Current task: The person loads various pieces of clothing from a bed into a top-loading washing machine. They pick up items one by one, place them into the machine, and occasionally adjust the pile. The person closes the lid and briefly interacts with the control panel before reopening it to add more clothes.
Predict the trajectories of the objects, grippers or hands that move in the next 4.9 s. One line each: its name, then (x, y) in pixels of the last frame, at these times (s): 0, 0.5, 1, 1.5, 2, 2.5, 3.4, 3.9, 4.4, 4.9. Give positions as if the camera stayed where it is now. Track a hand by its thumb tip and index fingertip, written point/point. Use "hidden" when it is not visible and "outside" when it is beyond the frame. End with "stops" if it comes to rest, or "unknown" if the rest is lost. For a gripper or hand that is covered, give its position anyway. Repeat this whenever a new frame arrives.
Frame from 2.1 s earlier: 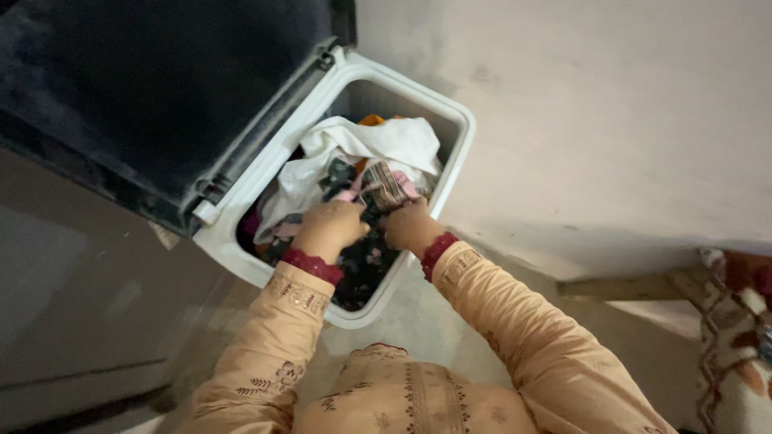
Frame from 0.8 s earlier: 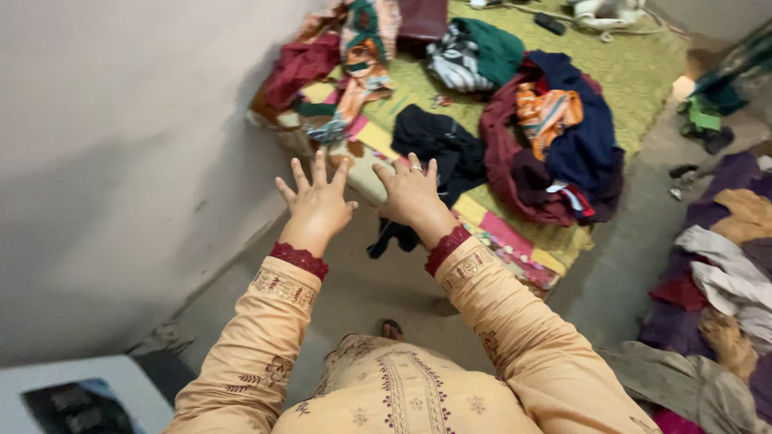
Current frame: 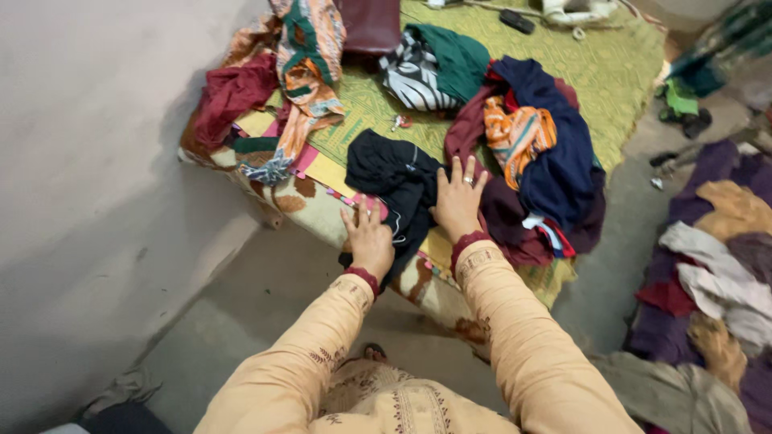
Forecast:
black garment with white piping: (398, 187) (373, 191) (153, 209) outside outside outside outside outside outside hidden
left hand: (387, 244)/(384, 235) (349, 194)/(336, 183) (27, 259)/(1, 264) unknown
right hand: (433, 211)/(442, 169) (402, 177)/(406, 162) (153, 188)/(137, 165) unknown

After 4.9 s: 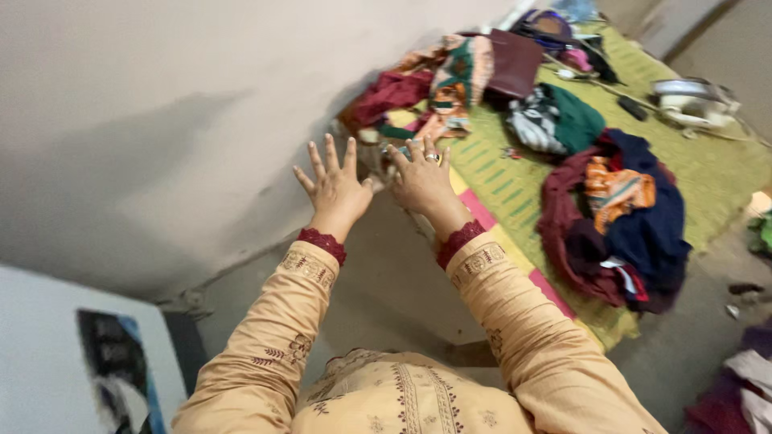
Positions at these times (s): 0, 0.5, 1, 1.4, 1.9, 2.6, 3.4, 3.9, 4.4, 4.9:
black-and-white patterned cloth: (533, 124) (533, 124) (533, 124) (533, 124) (539, 120) (562, 81) (470, 50) (298, 130) outside outside
left hand: (370, 184)/(350, 139) (474, 162)/(475, 121) (514, 140)/(525, 110) (528, 147)/(540, 124) (531, 136)/(530, 137) (558, 57)/(559, 53) (492, 33)/(495, 29) (279, 83)/(285, 74) outside outside
right hand: (389, 187)/(392, 146) (490, 175)/(505, 141) (547, 158)/(566, 134) (564, 155)/(587, 133) (567, 142)/(583, 134) (590, 131)/(592, 130) (473, 105)/(473, 80) (321, 126)/(310, 106) (33, 181)/(12, 168) outside

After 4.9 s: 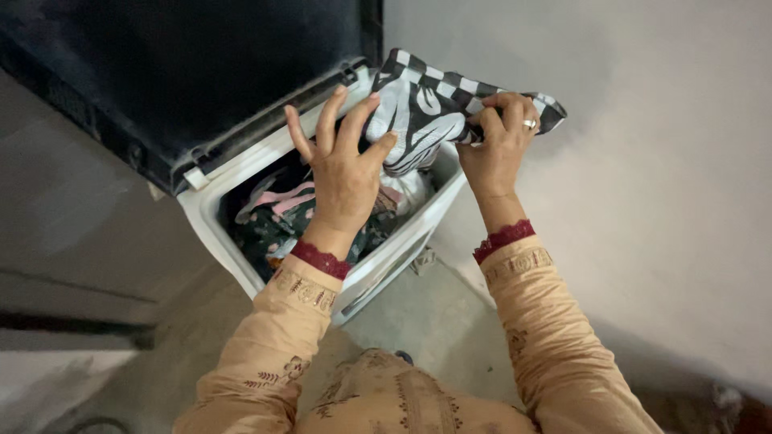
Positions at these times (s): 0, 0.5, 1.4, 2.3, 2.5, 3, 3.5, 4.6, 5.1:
black-and-white patterned cloth: (434, 118) (409, 185) (402, 182) (409, 210) stops
left hand: (386, 145)/(394, 146) (379, 200)/(388, 184) (393, 217)/(398, 207) outside outside outside outside outside unknown
right hand: (470, 132)/(476, 124) (430, 200)/(429, 190) (447, 202)/(439, 199) outside outside outside outside outside outside

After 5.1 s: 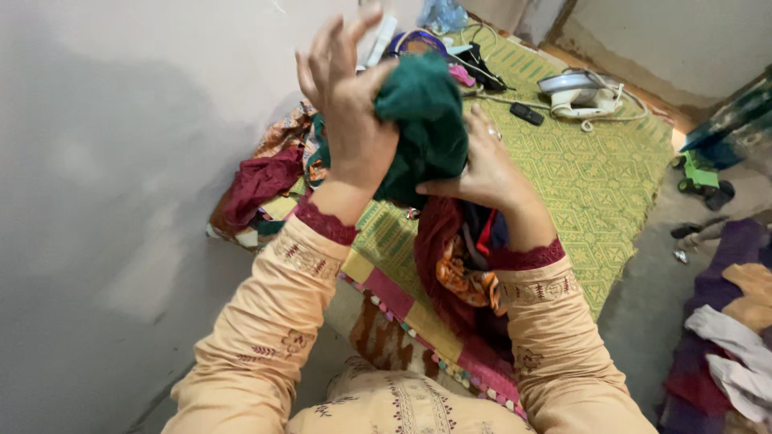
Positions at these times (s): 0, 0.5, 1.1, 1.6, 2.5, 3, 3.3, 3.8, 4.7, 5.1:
green garment with gold patch: (422, 127) (358, 102) (121, 249) outside hidden outside outside outside hidden hidden
left hand: (404, 80)/(407, 64) outside outside outside unknown
right hand: (425, 192)/(439, 113) (369, 209)/(372, 171) (258, 162)/(249, 151) outside unknown

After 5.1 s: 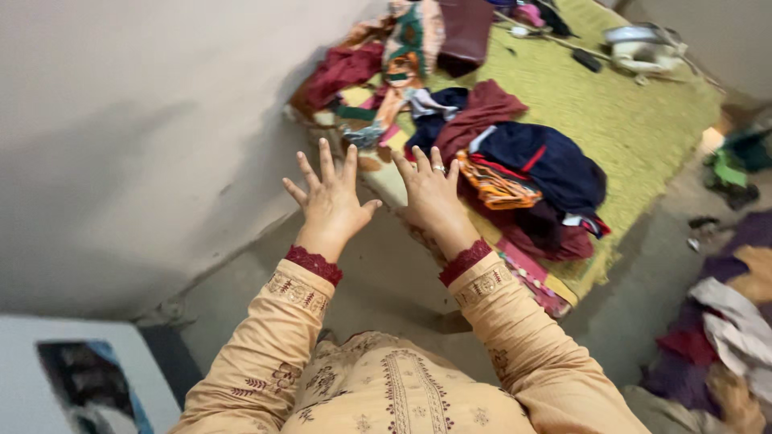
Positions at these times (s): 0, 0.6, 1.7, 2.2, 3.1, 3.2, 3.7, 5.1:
orange patterned cloth: (497, 184) (497, 184) (566, 50) (374, 79) outside outside outside outside
left hand: (377, 208)/(349, 146) (447, 180)/(451, 128) (515, 75)/(517, 57) (345, 108)/(341, 90) outside outside outside (125, 290)/(77, 240)
right hand: (398, 215)/(396, 150) (484, 209)/(512, 164) (603, 35)/(615, 11) (394, 76)/(389, 45) outside outside outside (154, 271)/(100, 224)

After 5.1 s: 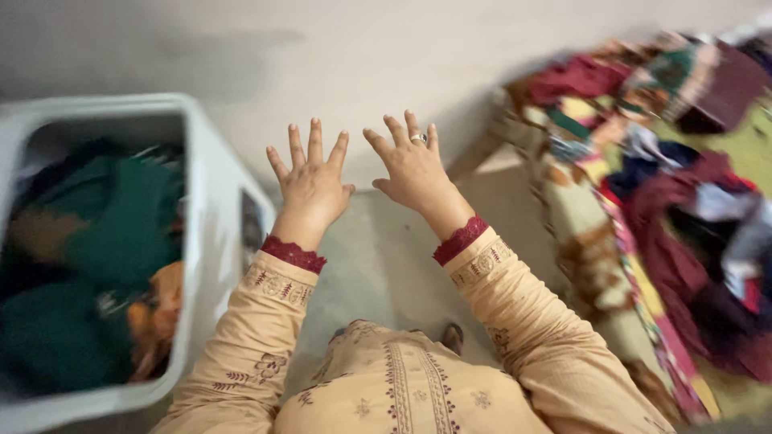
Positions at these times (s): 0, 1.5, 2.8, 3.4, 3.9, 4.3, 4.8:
maroon garment: (669, 247) (673, 254) (710, 57) (271, 73) outside (80, 169) (91, 157)
left hand: (353, 191)/(345, 134) (655, 231)/(649, 231) (637, 78)/(677, 36) (247, 108)/(227, 80) outside (107, 236)/(50, 195) (154, 214)/(112, 198)
right hand: (378, 187)/(367, 130) (668, 293)/(703, 267) (732, 45)/(748, 44) (278, 50)/(293, 51) outside (141, 170)/(70, 150) (194, 187)/(146, 165)

